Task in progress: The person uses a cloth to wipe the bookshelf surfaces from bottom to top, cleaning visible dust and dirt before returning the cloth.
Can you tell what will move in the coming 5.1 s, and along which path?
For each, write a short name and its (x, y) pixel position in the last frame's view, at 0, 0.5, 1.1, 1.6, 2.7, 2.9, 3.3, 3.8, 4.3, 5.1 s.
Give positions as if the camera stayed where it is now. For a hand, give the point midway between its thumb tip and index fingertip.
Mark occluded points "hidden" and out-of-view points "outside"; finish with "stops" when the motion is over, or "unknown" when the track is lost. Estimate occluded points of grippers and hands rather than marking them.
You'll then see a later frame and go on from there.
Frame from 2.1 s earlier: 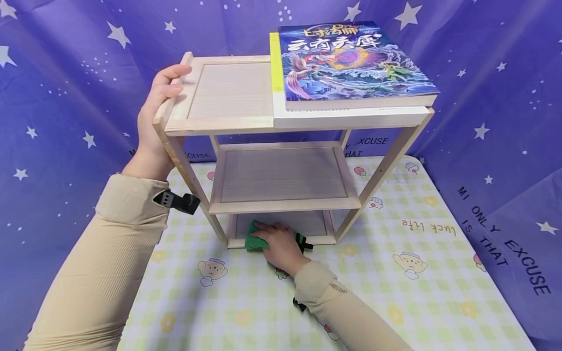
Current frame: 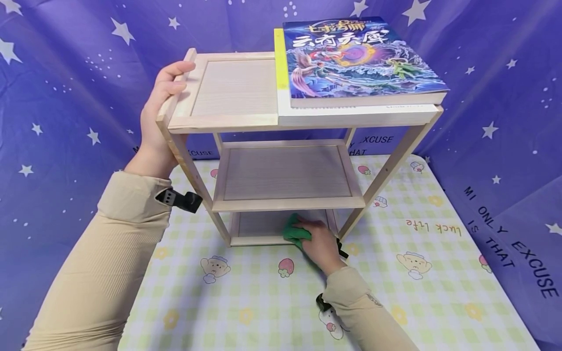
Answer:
green cleaning cloth: (296, 232) (302, 230) (303, 229) (303, 229) (300, 234) (298, 234) (294, 235) (283, 236) (274, 236) (263, 237)
right hand: (303, 233) (311, 230) (312, 230) (312, 230) (307, 235) (307, 236) (302, 236) (292, 237) (283, 238) (271, 238)

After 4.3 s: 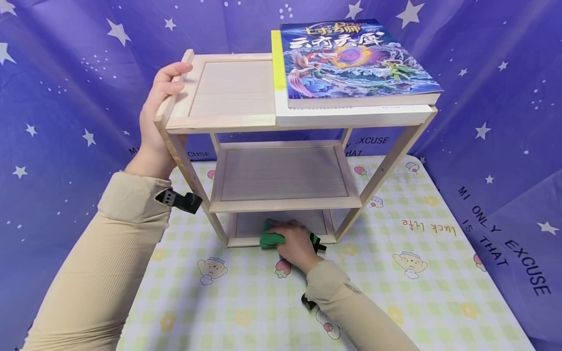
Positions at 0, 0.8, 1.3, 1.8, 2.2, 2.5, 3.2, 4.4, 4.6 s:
green cleaning cloth: (271, 237) (261, 238) (252, 237) (247, 236) (244, 233) (243, 235) (245, 239) (249, 244) (249, 246)
right hand: (280, 238) (269, 238) (261, 239) (255, 236) (250, 235) (247, 237) (251, 241) (257, 246) (259, 248)

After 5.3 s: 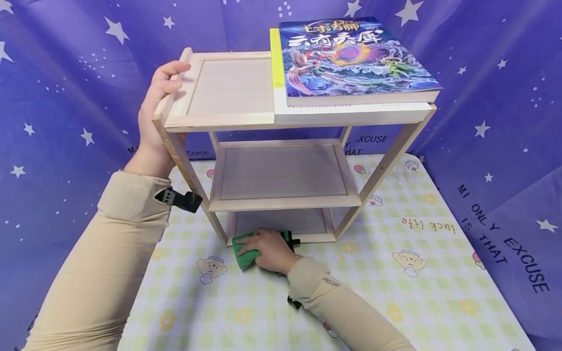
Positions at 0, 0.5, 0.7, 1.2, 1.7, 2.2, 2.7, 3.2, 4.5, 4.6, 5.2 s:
green cleaning cloth: (248, 252) (245, 252) (245, 252) (250, 250) (259, 250) (265, 249) (269, 249) (277, 248) (292, 244) stops
right hand: (256, 256) (252, 257) (253, 257) (259, 257) (269, 257) (275, 256) (280, 255) (282, 257) (302, 248) stops

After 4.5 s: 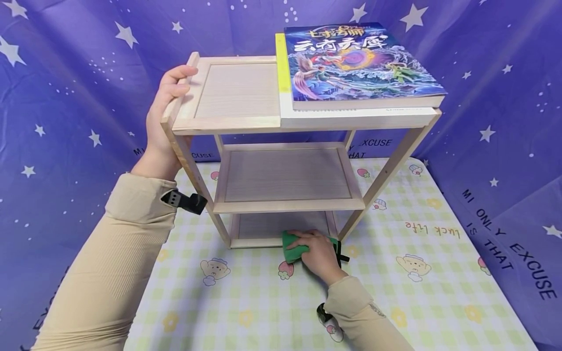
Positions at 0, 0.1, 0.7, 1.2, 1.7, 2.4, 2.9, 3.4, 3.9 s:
green cleaning cloth: (295, 247) (296, 247) (296, 247) (302, 245) (307, 244) (310, 244) (315, 244) stops
right hand: (305, 250) (305, 250) (306, 250) (313, 249) (318, 247) (321, 247) (324, 245) (323, 244) (328, 245)

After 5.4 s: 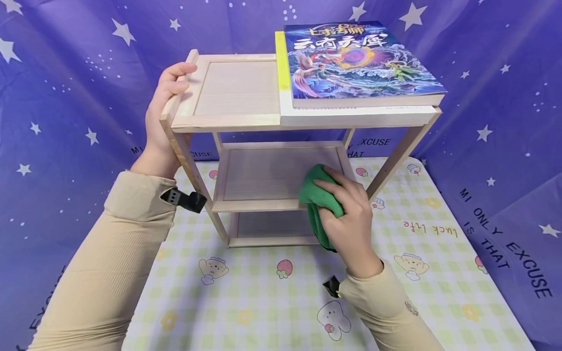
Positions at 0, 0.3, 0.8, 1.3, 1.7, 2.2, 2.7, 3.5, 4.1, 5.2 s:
green cleaning cloth: (320, 198) (309, 193) (300, 198) (300, 198) (294, 197) (277, 198) (268, 198) (252, 198) (243, 198) (236, 199)
right hand: (329, 192) (317, 191) (302, 197) (302, 197) (298, 196) (282, 197) (273, 197) (256, 199) (247, 200) (237, 200)

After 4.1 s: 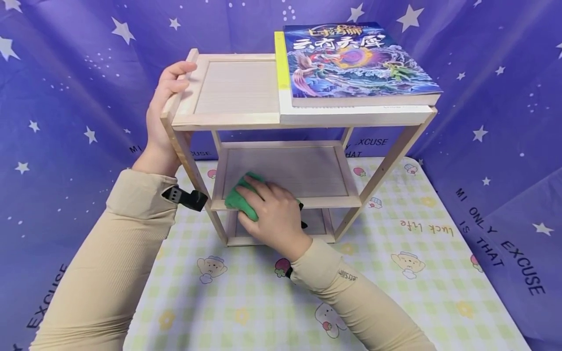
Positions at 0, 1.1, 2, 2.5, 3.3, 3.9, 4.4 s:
green cleaning cloth: (242, 197) (235, 197) (237, 199) (237, 199) (250, 197) (271, 196) (285, 194)
right hand: (246, 198) (236, 199) (239, 201) (240, 203) (256, 199) (278, 197) (294, 193)

